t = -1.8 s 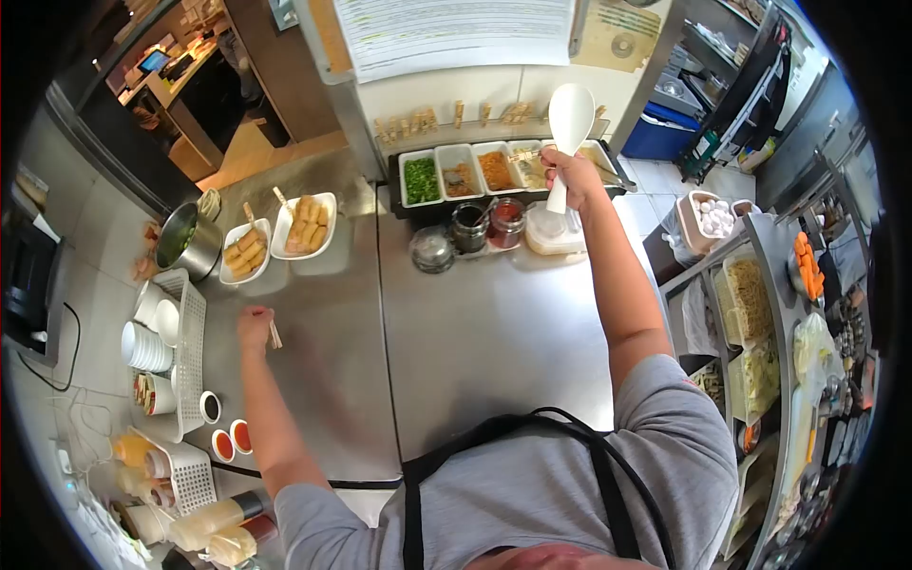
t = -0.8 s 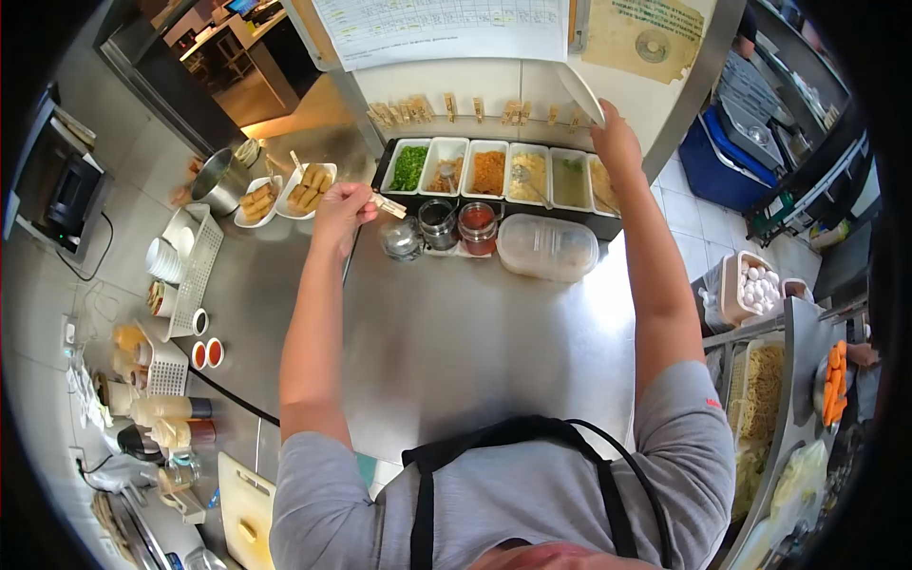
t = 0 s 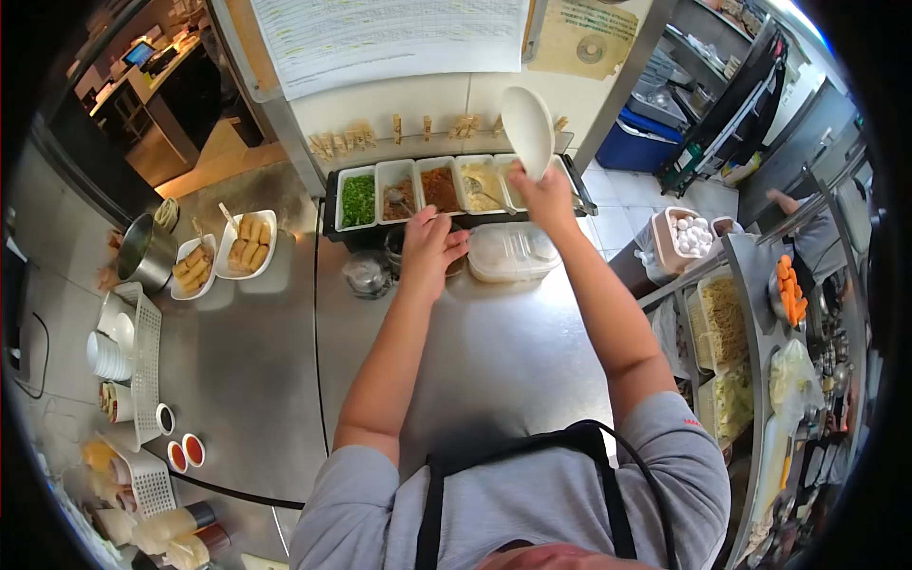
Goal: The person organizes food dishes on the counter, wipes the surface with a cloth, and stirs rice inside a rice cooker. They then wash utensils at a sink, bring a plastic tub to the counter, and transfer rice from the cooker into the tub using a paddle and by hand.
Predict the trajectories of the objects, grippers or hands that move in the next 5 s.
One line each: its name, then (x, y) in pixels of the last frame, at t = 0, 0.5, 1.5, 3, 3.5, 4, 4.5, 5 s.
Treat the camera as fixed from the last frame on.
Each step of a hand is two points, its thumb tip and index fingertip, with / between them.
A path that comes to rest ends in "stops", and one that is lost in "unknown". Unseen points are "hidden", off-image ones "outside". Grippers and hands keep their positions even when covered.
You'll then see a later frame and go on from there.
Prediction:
white plastic rice paddle: (532, 145) (465, 122) (709, 305) (656, 111) (681, 113) (666, 107) (663, 99) (680, 104)
left hand: (444, 215)/(440, 212) (293, 369)/(288, 356) (615, 331)/(609, 319) (605, 82)/(601, 79) (624, 72)/(622, 72) (631, 94)/(622, 90) (632, 86)/(630, 87) (641, 86)/(639, 86)
right hand: (512, 173)/(517, 167) (488, 132)/(485, 127) (708, 321)/(705, 315) (654, 114)/(653, 117) (676, 112)/(674, 114) (670, 111)/(670, 113) (668, 101)/(666, 102) (680, 102)/(681, 107)

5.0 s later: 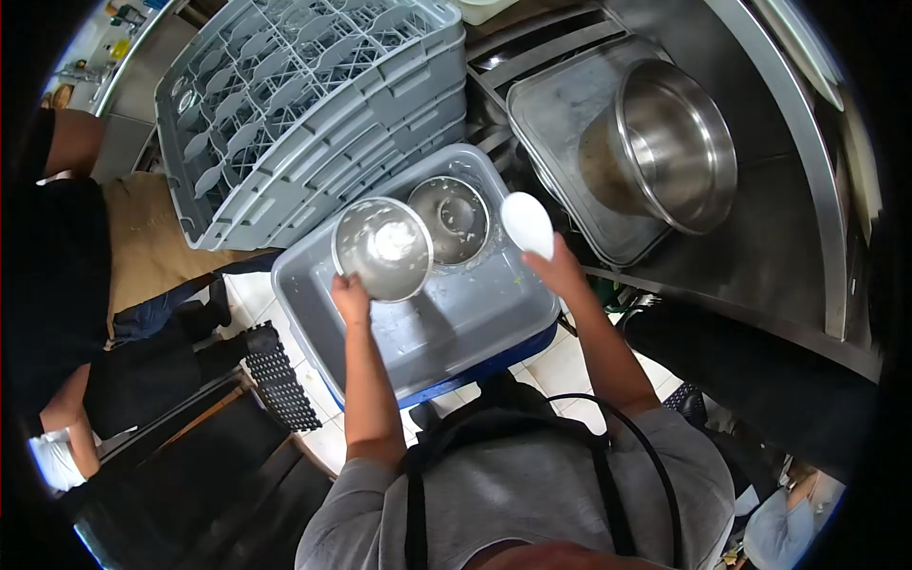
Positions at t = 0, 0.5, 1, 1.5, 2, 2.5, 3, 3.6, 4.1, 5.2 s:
white plastic rice paddle: (533, 235) (541, 264) (537, 244) (461, 223) (520, 214) (326, 453) outside outside outside outside
small steel bowl: (382, 249) (444, 221) (315, 48) (259, 68) (205, 93) (205, 93) hidden hidden hidden hidden
gray plastic tub: (415, 278) (415, 278) (415, 278) (407, 286) (407, 297) (345, 491) outside outside outside outside
crumpled clear plastic bag: hidden hidden (457, 247) (457, 247) (457, 247) (457, 247) outside outside (581, 554) (581, 554)
left hand: (353, 274)/(352, 271) (433, 254)/(437, 258) (296, 94)/(309, 94) (306, 323)/(280, 332) (359, 396)/(352, 396) (375, 544)/(375, 541) outside outside outside outside
right hand: (526, 257)/(543, 237) (535, 289)/(556, 264) (540, 272)/(551, 257) (480, 242)/(479, 220) (523, 246)/(536, 233) (349, 466)/(338, 447) outside outside outside outside

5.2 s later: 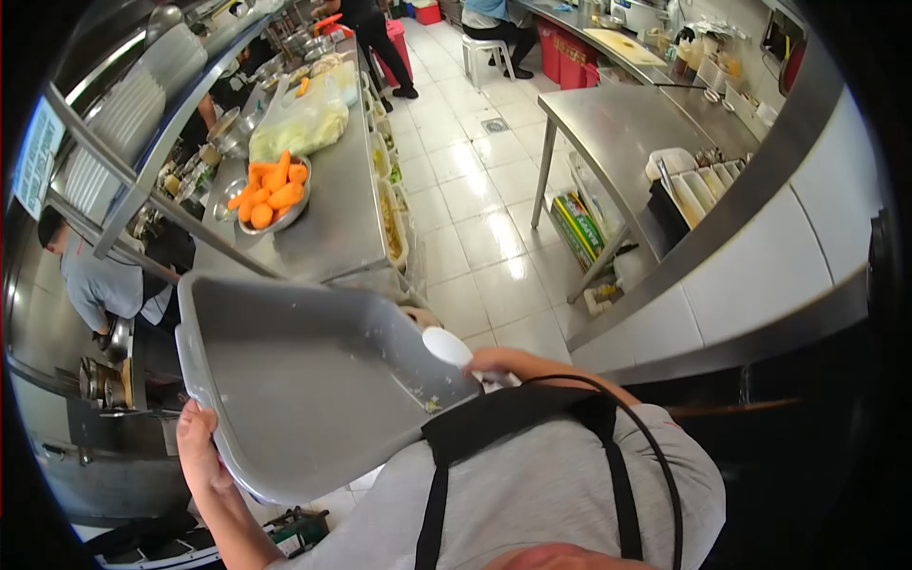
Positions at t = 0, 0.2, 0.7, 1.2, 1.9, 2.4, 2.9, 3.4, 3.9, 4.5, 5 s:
white plastic rice paddle: (455, 352) (474, 344) (584, 94) (612, 24) (592, 32) (560, 24) (566, 4) outside (555, 3) (565, 7) (567, 3)
gray plastic tub: (314, 382) (338, 384) (513, 263) (513, 133) (505, 60) (496, 42) (532, 12) (553, 13) (561, 17) (566, 20) (568, 27)
left hand: (208, 407)/(215, 391) (256, 403)/(258, 384) (440, 364)/(455, 357) (443, 182)/(443, 182) (448, 36)/(446, 38) (443, 13)/(444, 15) outside outside outside stops
right hand: (460, 376)/(466, 376) (480, 371)/(486, 372) (586, 116)/(584, 116) (597, 38)/(599, 36) (584, 39)/(585, 39) (552, 29)/(553, 30) (559, 7)/(560, 9) outside/(556, 4) (548, 3)/(551, 6) (558, 7)/(560, 10) (557, 5)/(561, 7)

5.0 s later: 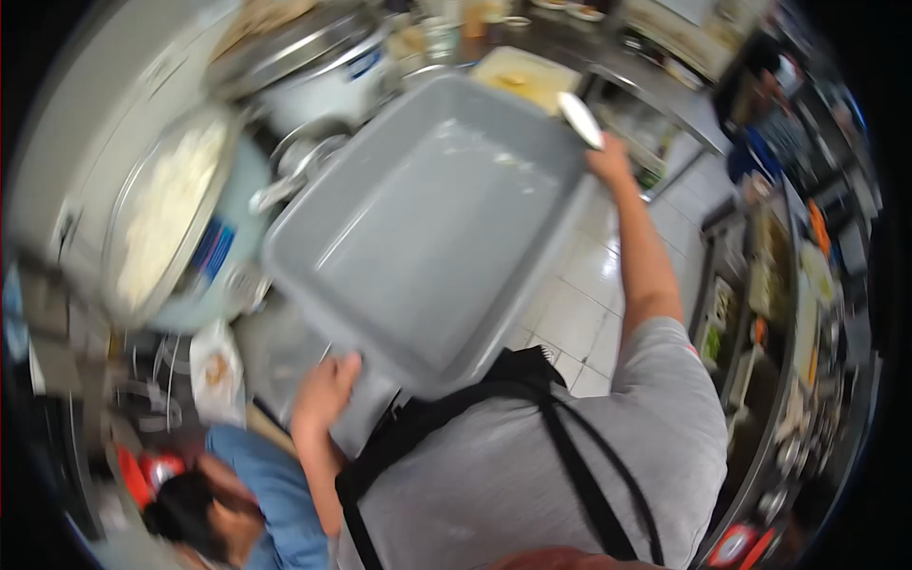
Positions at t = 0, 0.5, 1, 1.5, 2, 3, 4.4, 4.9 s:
white plastic rice paddle: (584, 125) (449, 51) (192, 165) (181, 182) (349, 166) (167, 235) (163, 181) (156, 227)
left hand: (355, 356)/(344, 384) (117, 281)/(116, 289) (117, 266)/(108, 273) (117, 271)/(108, 276) (124, 264)/(113, 272) (114, 275)/(105, 279) (104, 312)/(103, 326) (115, 309)/(128, 318)
right hand: (593, 153)/(594, 146) (481, 72)/(467, 43) (197, 153)/(191, 148) (178, 182)/(185, 180) (363, 163)/(355, 163) (176, 228)/(173, 230) (183, 149)/(167, 152) (163, 228)/(162, 224)

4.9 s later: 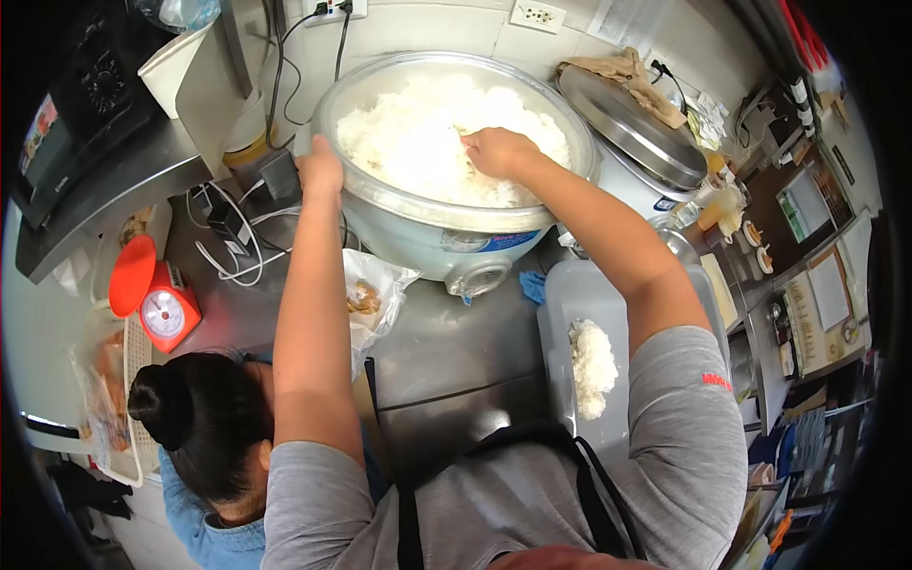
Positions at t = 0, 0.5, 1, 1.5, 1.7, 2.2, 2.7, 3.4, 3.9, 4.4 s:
white plastic rice paddle: (463, 140) (509, 141) (569, 162) (667, 310) (668, 347) (638, 361) (573, 158) (536, 173) (547, 178) (544, 180)
left hand: (317, 137)/(308, 157) (314, 136)/(288, 153) (453, 120)/(450, 130) (595, 296)/(579, 282) (577, 324)/(586, 297) (564, 324)/(559, 293) (390, 149)/(373, 118) (395, 156)/(379, 121) stops
right hand: (476, 153)/(466, 143) (521, 147)/(512, 140) (577, 168)/(564, 161) (691, 336)/(679, 314) (693, 361)/(679, 340) (653, 380)/(644, 357) (605, 157)/(590, 153) (560, 174)/(549, 175) (564, 179)/(558, 180) (558, 182)/(550, 180)

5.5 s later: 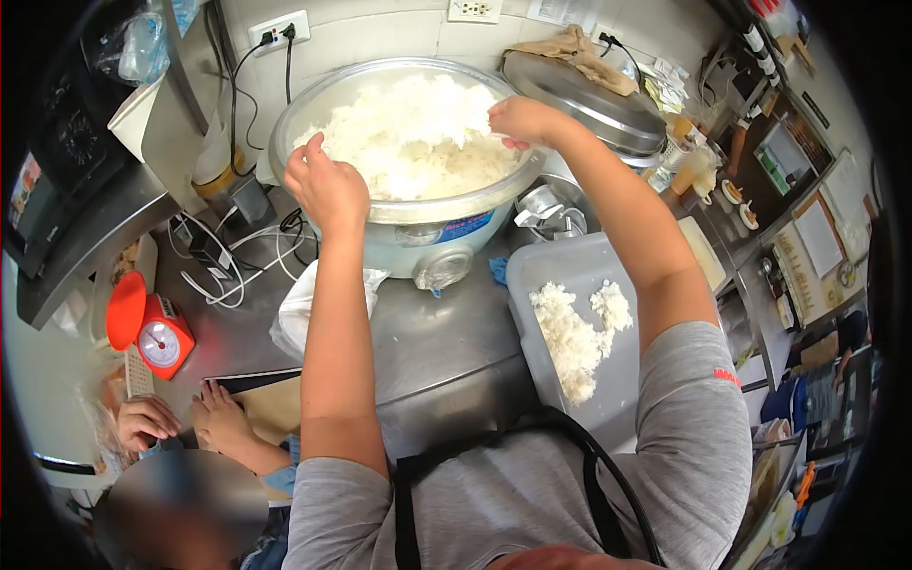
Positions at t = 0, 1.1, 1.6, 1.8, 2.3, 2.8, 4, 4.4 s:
white plastic rice paddle: (487, 121) (652, 210) (484, 139) (452, 136) (456, 125) (471, 123) (607, 392) (631, 315)
gray plastic tub: (606, 335) (606, 335) (606, 335) (606, 335) (606, 335) (606, 335) (630, 345) (647, 343)
left hand: (334, 165)/(320, 138) (292, 149)/(272, 137) (286, 148)/(268, 146) (284, 149)/(270, 146) (283, 146)/(254, 151) (338, 94)/(349, 100) (560, 282)/(565, 273) (551, 233)/(554, 238)
right hand: (494, 125)/(490, 134) (685, 240)/(669, 217) (510, 141)/(503, 141) (467, 140)/(461, 141) (465, 124)/(464, 128) (480, 130)/(473, 130) (644, 406)/(630, 392) (674, 344)/(655, 322)

